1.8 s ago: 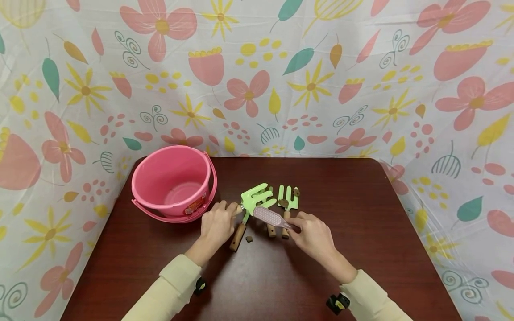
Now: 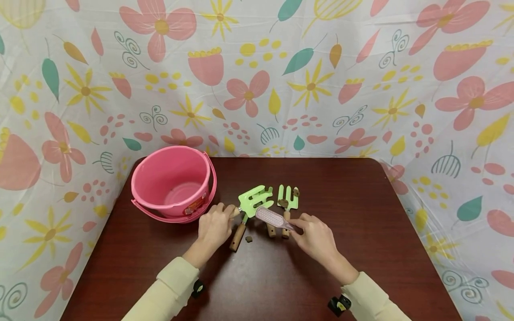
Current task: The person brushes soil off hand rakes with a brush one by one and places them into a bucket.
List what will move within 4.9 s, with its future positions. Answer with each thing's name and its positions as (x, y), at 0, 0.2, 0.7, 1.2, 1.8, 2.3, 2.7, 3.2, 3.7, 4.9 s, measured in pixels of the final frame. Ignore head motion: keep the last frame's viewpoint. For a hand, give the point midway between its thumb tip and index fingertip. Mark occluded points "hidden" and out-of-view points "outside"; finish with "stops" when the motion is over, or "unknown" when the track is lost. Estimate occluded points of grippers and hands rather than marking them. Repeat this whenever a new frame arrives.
pink cleaning brush: (276, 220) (278, 219) (271, 217) (277, 222) (280, 214) (281, 208) (280, 206) (279, 205) (268, 208) (262, 222)
green hand fork with wooden handle: (242, 207) (241, 207) (243, 205) (240, 205) (243, 207) (245, 210) (248, 210) (249, 212) (251, 216) (252, 229)
left hand: (240, 213) (239, 213) (242, 213) (239, 213) (241, 215) (247, 217) (250, 222) (258, 224) (261, 225) (260, 239)
right hand: (298, 227) (300, 227) (294, 224) (300, 229) (302, 222) (303, 217) (301, 214) (299, 213) (289, 216) (283, 226)

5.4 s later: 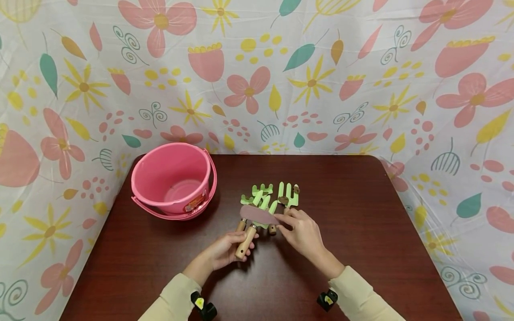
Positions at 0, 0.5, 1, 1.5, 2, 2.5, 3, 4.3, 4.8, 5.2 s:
pink cleaning brush: (264, 218) (267, 211) (273, 206) (276, 207) (277, 207) (264, 220) (263, 219) (283, 198) (291, 195) (297, 195)
green hand fork with wooden handle: (254, 226) (253, 226) (251, 231) (247, 236) (245, 237) (248, 227) (249, 224) (251, 231) (245, 231) (241, 226)
left hand: (261, 236) (261, 237) (258, 242) (253, 248) (252, 249) (256, 238) (258, 233) (257, 243) (250, 242) (245, 238)
right hand: (285, 221) (287, 218) (291, 213) (294, 214) (295, 214) (284, 225) (283, 225) (301, 205) (310, 202) (314, 203)

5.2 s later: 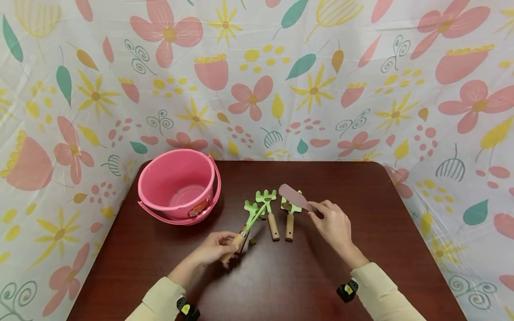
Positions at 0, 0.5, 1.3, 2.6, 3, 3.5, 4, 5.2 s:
pink cleaning brush: (300, 201) (303, 200) (308, 202) (311, 202) stops
green hand fork with wooden handle: (244, 232) (239, 224) (227, 206) (182, 171) (175, 170) (170, 173) (171, 175) (181, 188)
left hand: (248, 244) (240, 232) (225, 210) (179, 175) (173, 174) (175, 174) (174, 176) (181, 190)
right hand: (317, 209) (323, 208) (327, 208) (329, 210) (329, 210) (329, 211) stops

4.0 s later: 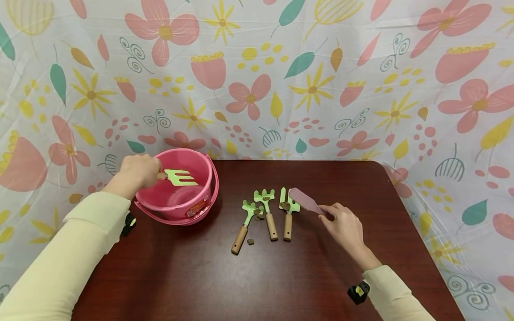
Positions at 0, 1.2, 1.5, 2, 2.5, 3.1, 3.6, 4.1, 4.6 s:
green hand fork with wooden handle: (166, 176) (176, 189) (178, 193) (173, 198) (175, 193) (181, 189) stops
left hand: (171, 176) (178, 190) (180, 194) (177, 199) (175, 188) (187, 173) (204, 173) (219, 177) (233, 187)

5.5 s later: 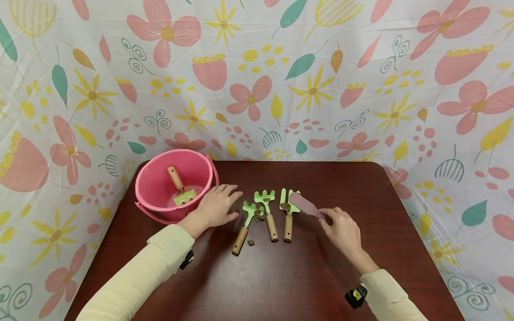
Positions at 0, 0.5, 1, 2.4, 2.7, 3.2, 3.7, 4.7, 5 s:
green hand rake with wooden handle: (246, 226) (246, 226) (246, 226) (242, 225) (241, 224) (241, 224) (241, 224) (236, 219) (237, 219)
left hand: (248, 204) (249, 217) (250, 228) (245, 230) (245, 229) (245, 230) (243, 231) (237, 227) (237, 226)

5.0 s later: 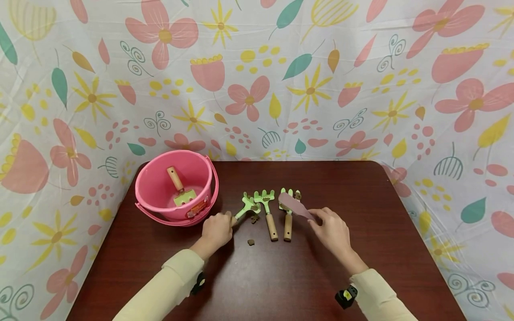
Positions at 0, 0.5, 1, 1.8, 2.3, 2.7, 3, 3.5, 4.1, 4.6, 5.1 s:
pink cleaning brush: (299, 208) (293, 205) (283, 205) (272, 211) (271, 210) (272, 210) (273, 212) (275, 214) (275, 215) (270, 210) (270, 209)
green hand rake with wooden handle: (236, 218) (242, 217) (247, 217) (249, 217) (249, 215) (248, 214) (248, 214) (246, 213) (243, 211) (246, 214) (249, 213)
left hand: (236, 226) (242, 225) (248, 225) (250, 227) (249, 225) (249, 225) (248, 223) (246, 221) (244, 220) (247, 223) (249, 222)
right hand: (317, 216) (311, 213) (302, 213) (291, 219) (291, 218) (291, 220) (291, 221) (293, 224) (295, 225) (289, 219) (288, 219)

